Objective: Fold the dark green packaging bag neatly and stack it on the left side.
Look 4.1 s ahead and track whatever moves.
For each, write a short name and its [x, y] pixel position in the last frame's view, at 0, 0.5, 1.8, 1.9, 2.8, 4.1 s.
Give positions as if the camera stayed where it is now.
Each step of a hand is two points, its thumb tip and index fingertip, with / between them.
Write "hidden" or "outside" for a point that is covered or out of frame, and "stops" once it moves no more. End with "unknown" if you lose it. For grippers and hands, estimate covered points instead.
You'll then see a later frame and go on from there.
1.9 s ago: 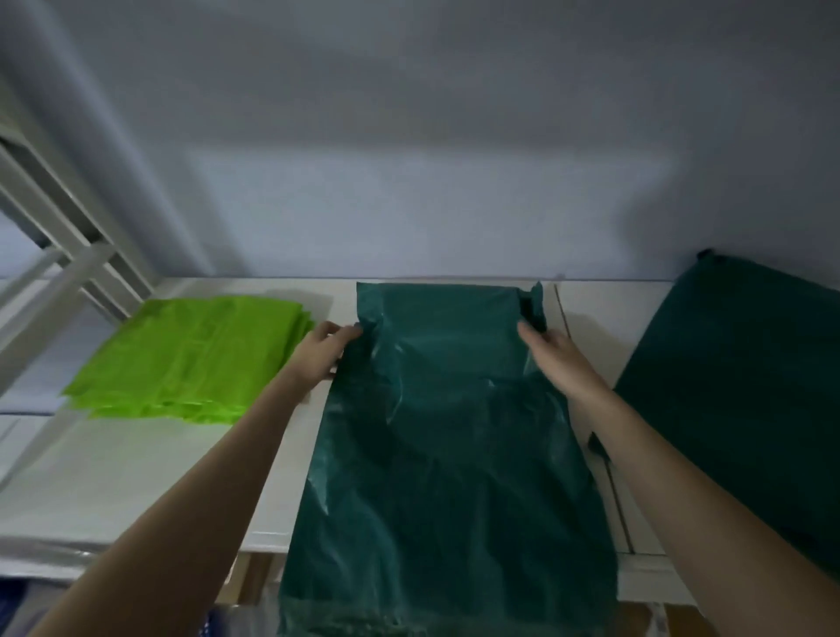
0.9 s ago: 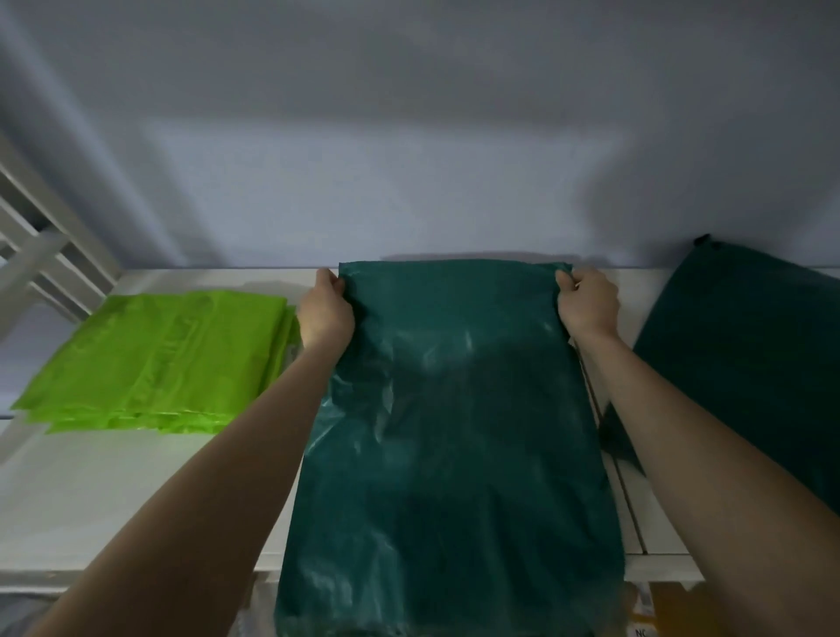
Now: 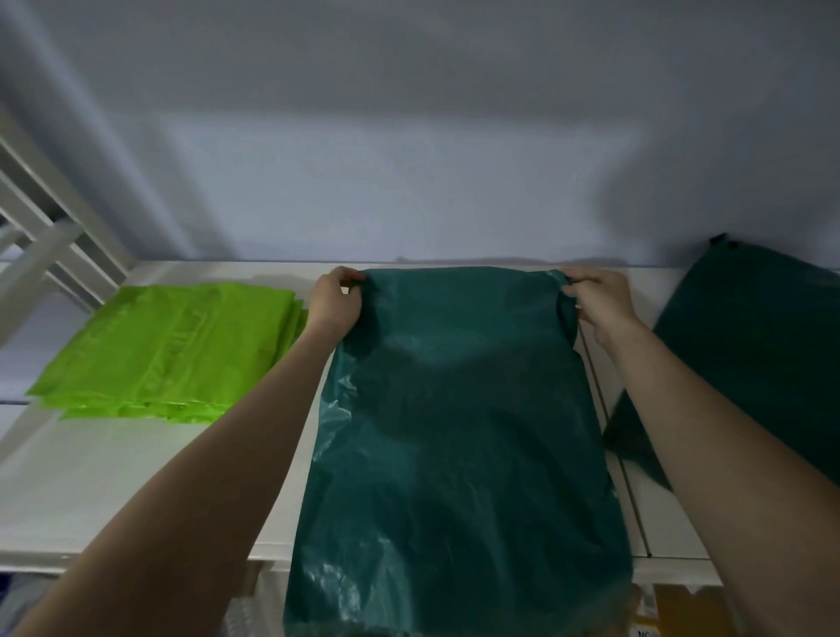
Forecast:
dark green packaging bag: [461, 447] [466, 443] [464, 447] [463, 447] [453, 415] [451, 414]
left hand: [353, 285]/[359, 275] [343, 280]/[343, 280] [339, 318]/[354, 293] [338, 313]/[342, 284] [412, 358]/[404, 304] [432, 487]/[427, 424]
right hand: [568, 296]/[557, 270] [567, 287]/[578, 286] [580, 332]/[565, 313] [581, 332]/[570, 311] [481, 365]/[512, 303] [440, 506]/[450, 440]

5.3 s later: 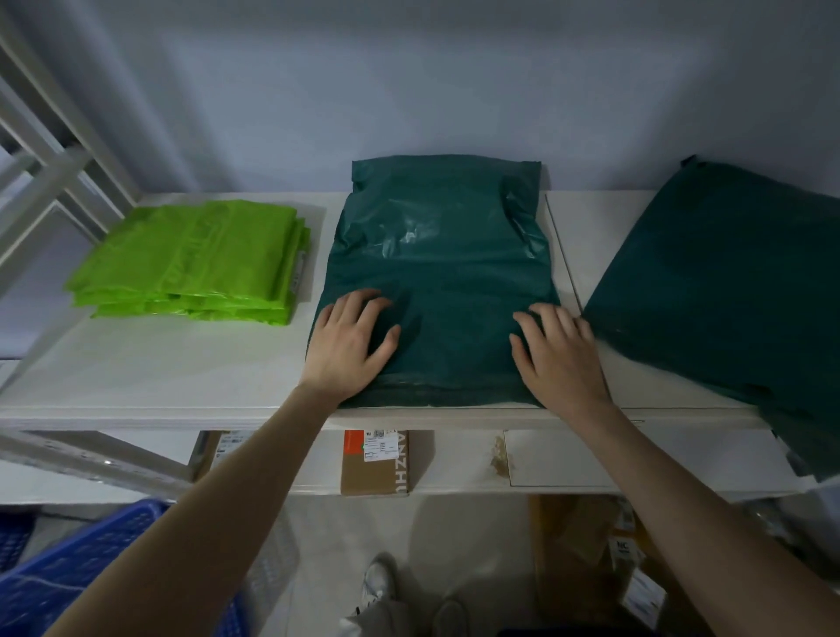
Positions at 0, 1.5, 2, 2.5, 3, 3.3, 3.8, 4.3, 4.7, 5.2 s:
dark green packaging bag: [444, 282] [452, 280] [461, 304] [460, 255] [461, 250] [457, 256] [455, 245] [457, 231] [455, 238] [457, 259]
left hand: [397, 326]/[385, 304] [325, 318]/[310, 335] [325, 281]/[319, 293] [326, 187]/[333, 203] [350, 176]/[341, 197] [353, 190]/[336, 204] [348, 181]/[343, 190] [337, 167]/[325, 158] [340, 167]/[342, 176] [339, 191]/[337, 193]
right hand: [516, 333]/[522, 320] [584, 329]/[587, 341] [606, 287]/[597, 298] [597, 203]/[590, 220] [579, 175]/[572, 193] [559, 189]/[551, 203] [556, 178]/[551, 182] [584, 163]/[593, 154] [574, 164]/[577, 163] [573, 186]/[570, 187]

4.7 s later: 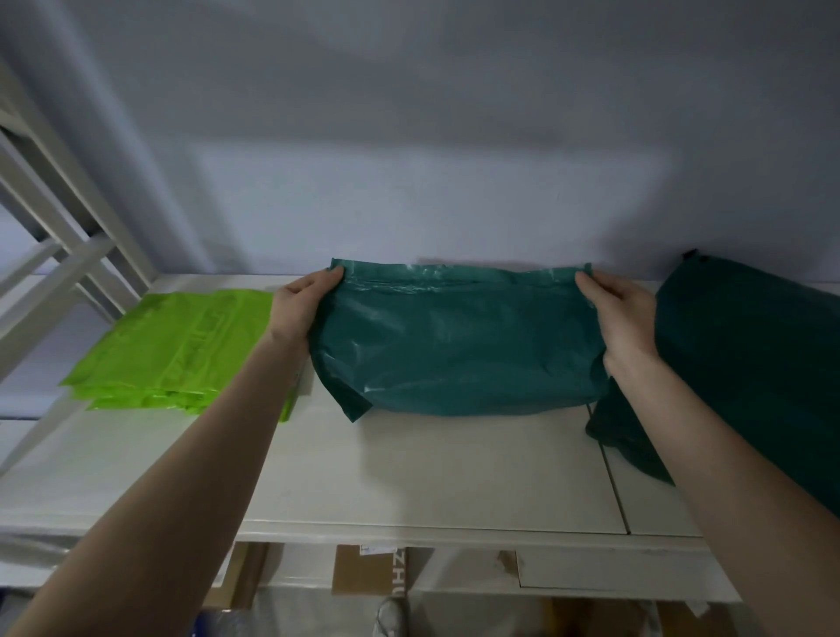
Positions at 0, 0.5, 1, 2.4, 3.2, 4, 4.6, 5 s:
dark green packaging bag: [458, 340] [460, 358] [465, 353] [461, 375] [461, 400] [453, 393] [411, 446] [439, 390]
left hand: [347, 270]/[349, 278] [344, 289]/[343, 292] [338, 270]/[338, 288] [309, 378]/[317, 384] [320, 419]/[312, 423] [417, 342]/[416, 324] [447, 363]/[470, 354] [492, 373]/[470, 336]
right hand: [577, 273]/[579, 271] [576, 290]/[573, 289] [578, 278]/[570, 281] [600, 401]/[595, 394] [597, 415]/[615, 469] [475, 336]/[485, 362] [468, 371]/[477, 348] [531, 373]/[555, 358]

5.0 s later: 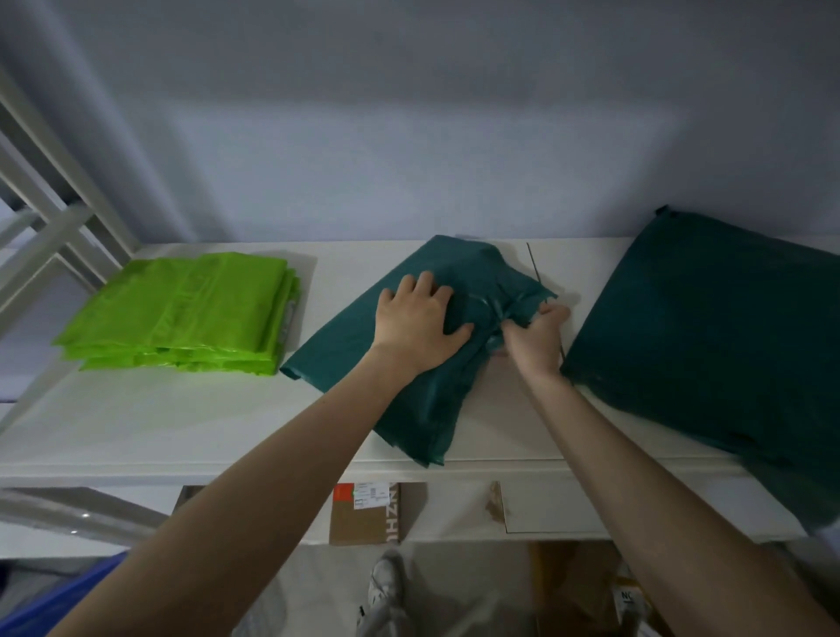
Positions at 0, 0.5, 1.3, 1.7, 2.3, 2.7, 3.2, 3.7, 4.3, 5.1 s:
dark green packaging bag: [420, 339] [430, 304] [459, 278] [463, 284] [464, 288] [464, 288] [457, 286] [454, 286] [451, 288] [429, 303]
left hand: [469, 318]/[448, 287] [424, 322]/[420, 312] [345, 353]/[349, 342] [351, 356]/[350, 330] [380, 351]/[380, 319] [389, 356]/[386, 331] [391, 356]/[382, 339] [483, 355]/[482, 327] [485, 365]/[481, 331] [440, 366]/[426, 347]
right hand: [507, 319]/[529, 306] [462, 356]/[462, 333] [502, 342]/[479, 308] [381, 362]/[375, 330] [388, 357]/[391, 332] [429, 357]/[436, 333] [487, 358]/[488, 336] [488, 360]/[491, 347] [518, 361]/[528, 334] [522, 300]/[530, 274]

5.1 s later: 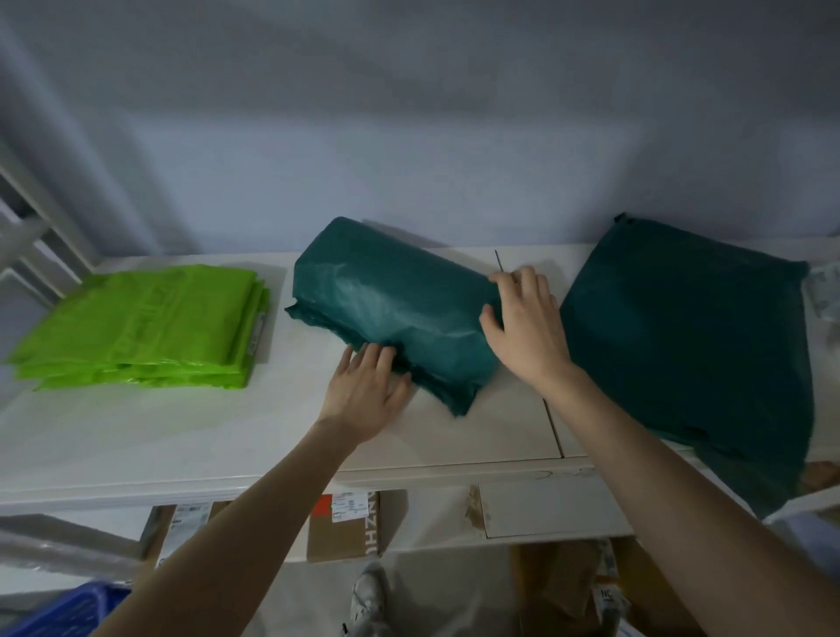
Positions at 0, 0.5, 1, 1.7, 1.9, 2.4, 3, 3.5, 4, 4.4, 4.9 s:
dark green packaging bag: [400, 311] [369, 316] [329, 287] [323, 282] [320, 279] [309, 287] stops
dark green packaging bag: [696, 341] [696, 341] [696, 341] [696, 341] [696, 341] [696, 341] [696, 341] [663, 347] [636, 360] [547, 364] [502, 383]
left hand: [410, 372]/[398, 355] [361, 325]/[334, 300] [322, 310]/[304, 275] [311, 294]/[293, 264] [336, 286]/[320, 246] [495, 294]/[478, 243] [599, 345]/[581, 300] [577, 336]/[571, 309] [569, 328]/[553, 329] [451, 364]/[466, 330] [415, 375]/[401, 350]
right hand: [488, 306]/[495, 281] [393, 318]/[407, 297] [333, 296]/[364, 272] [311, 281]/[354, 254] [349, 279]/[388, 245] [539, 273]/[568, 237] [752, 362]/[790, 339] [760, 395]/[800, 381] [744, 403]/[749, 373] [669, 399]/[657, 356] [609, 386]/[616, 358]

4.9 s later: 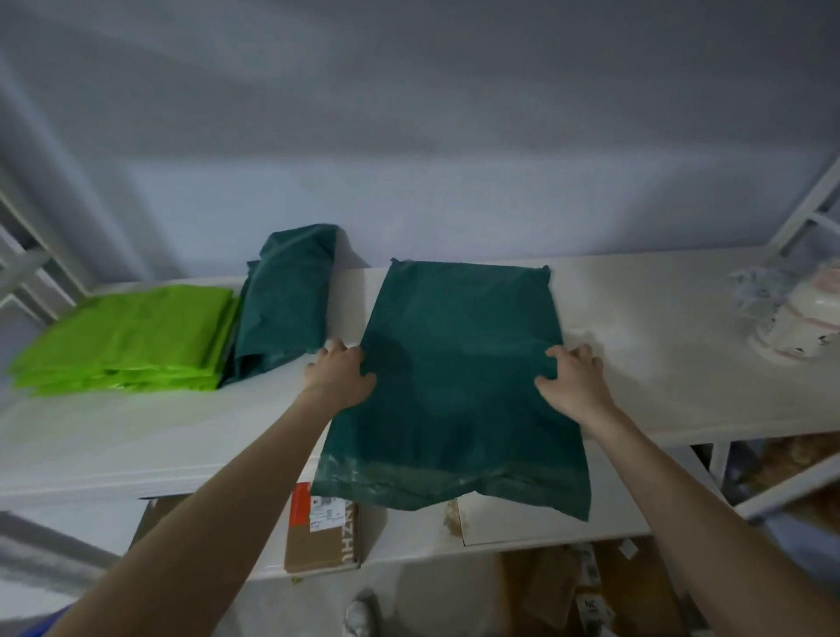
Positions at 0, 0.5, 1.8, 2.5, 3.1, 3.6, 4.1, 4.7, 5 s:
dark green packaging bag: [458, 384] [471, 400] [480, 417] [464, 374] [462, 325] [462, 287] [448, 354] [454, 347] [455, 339]
left hand: [370, 373]/[360, 352] [436, 351]/[414, 302] [504, 395]/[504, 334] [385, 331]/[364, 322] [359, 233]/[352, 242] [331, 186]/[312, 138] [368, 294]/[352, 275] [431, 335]/[417, 309] [415, 318]/[407, 298]
right hand: [539, 375]/[548, 352] [483, 327]/[496, 289] [503, 361]/[525, 332] [531, 334]/[554, 323] [563, 252]/[560, 272] [593, 202]/[619, 151] [518, 310]/[529, 285] [460, 323]/[474, 295] [451, 348]/[464, 316]

